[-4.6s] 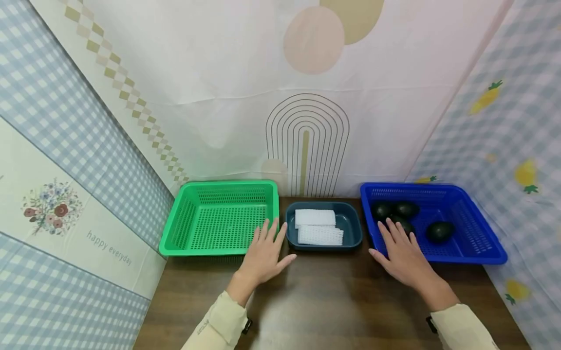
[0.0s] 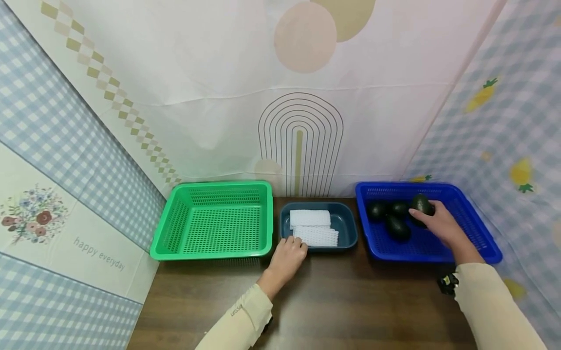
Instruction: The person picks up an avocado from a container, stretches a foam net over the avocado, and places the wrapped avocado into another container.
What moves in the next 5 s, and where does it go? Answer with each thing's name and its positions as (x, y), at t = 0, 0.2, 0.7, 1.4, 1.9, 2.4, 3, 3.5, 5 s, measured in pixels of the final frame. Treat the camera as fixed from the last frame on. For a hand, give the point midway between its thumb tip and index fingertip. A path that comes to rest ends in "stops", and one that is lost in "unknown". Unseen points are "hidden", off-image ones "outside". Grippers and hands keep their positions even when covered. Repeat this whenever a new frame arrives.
dark green avocado: (422, 208) (416, 208) (397, 219) (370, 240) (348, 264) (346, 273) stops
right hand: (422, 204) (416, 205) (394, 215) (364, 237) (345, 260) (345, 272) stops

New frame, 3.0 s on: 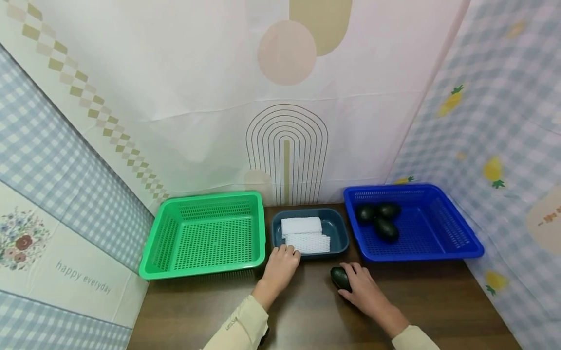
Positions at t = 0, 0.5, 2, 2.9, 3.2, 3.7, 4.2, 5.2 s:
left hand: (296, 255) (295, 255) (295, 256) (295, 256) (297, 256) (305, 242) (304, 239) (300, 231)
right hand: (342, 277) (342, 277) (340, 277) (342, 271) (338, 268) (338, 252) (335, 242) (338, 228)

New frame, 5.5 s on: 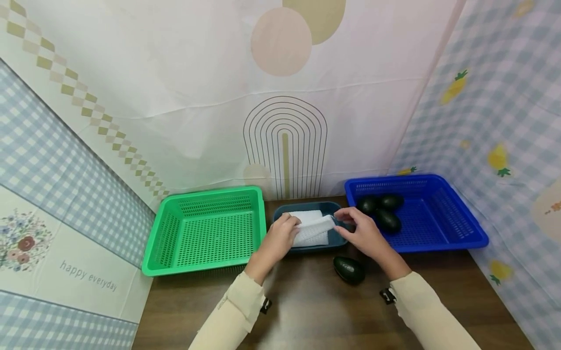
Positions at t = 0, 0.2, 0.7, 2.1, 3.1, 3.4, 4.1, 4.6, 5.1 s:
left hand: (302, 226) (303, 227) (307, 228) (321, 222) (317, 222) (324, 230) (312, 221) (317, 226) (319, 234)
right hand: (337, 221) (335, 222) (332, 226) (331, 232) (331, 239) (331, 232) (331, 240) (333, 236) (328, 234)

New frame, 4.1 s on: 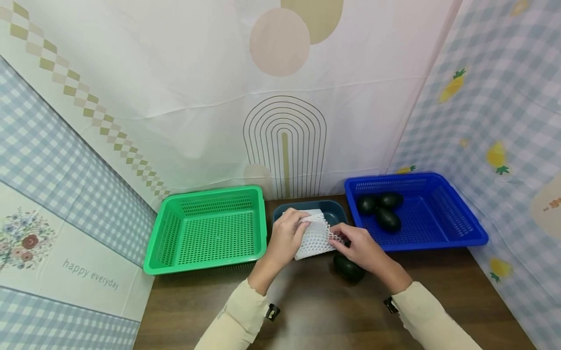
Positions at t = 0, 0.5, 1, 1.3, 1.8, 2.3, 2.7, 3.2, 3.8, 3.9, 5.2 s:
dark green avocado: (349, 268) (349, 268) (349, 268) (349, 268) (347, 265) (348, 266) (348, 265) (349, 254) (359, 221) (358, 219) (333, 228)
white foam net sleeve: (313, 234) (316, 234) (316, 229) (315, 227) (309, 224) (307, 223) (305, 223) (307, 223) (309, 224) (310, 224) (318, 230)
left hand: (312, 219) (316, 224) (319, 232) (313, 230) (307, 228) (305, 227) (304, 226) (305, 227) (308, 227) (308, 227) (315, 230)
right hand: (331, 238) (333, 234) (328, 232) (340, 231) (343, 253) (349, 263) (349, 263) (348, 250) (362, 220) (361, 218) (336, 229)

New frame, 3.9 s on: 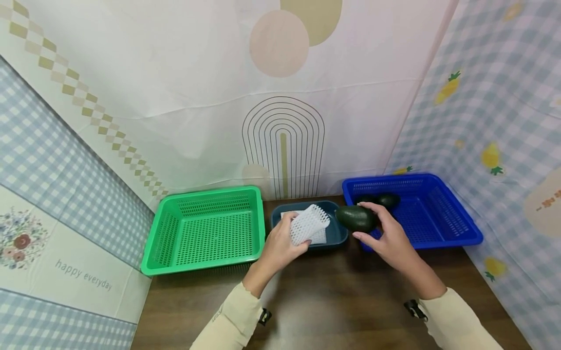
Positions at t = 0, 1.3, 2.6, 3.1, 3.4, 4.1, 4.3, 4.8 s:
dark green avocado: (356, 219) (331, 228) (328, 229) (324, 233) (321, 234) (284, 222) (270, 213) (245, 204)
white foam net sleeve: (309, 224) (316, 230) (317, 229) (320, 233) (321, 234) (285, 221) (272, 212) (247, 203)
left hand: (306, 227) (313, 230) (312, 231) (318, 234) (319, 233) (286, 221) (270, 214) (247, 203)
right hand: (359, 218) (334, 228) (340, 225) (330, 230) (328, 231) (321, 227) (309, 233) (273, 252)

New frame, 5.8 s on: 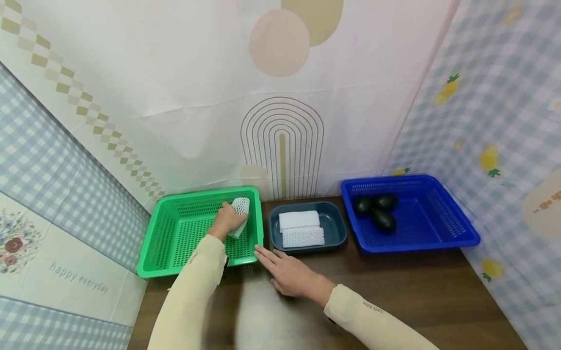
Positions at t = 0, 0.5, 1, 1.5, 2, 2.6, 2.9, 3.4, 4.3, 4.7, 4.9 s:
left hand: (237, 209) (239, 211) (242, 211) (241, 206) (250, 200) (266, 207) (278, 222) (294, 247) stops

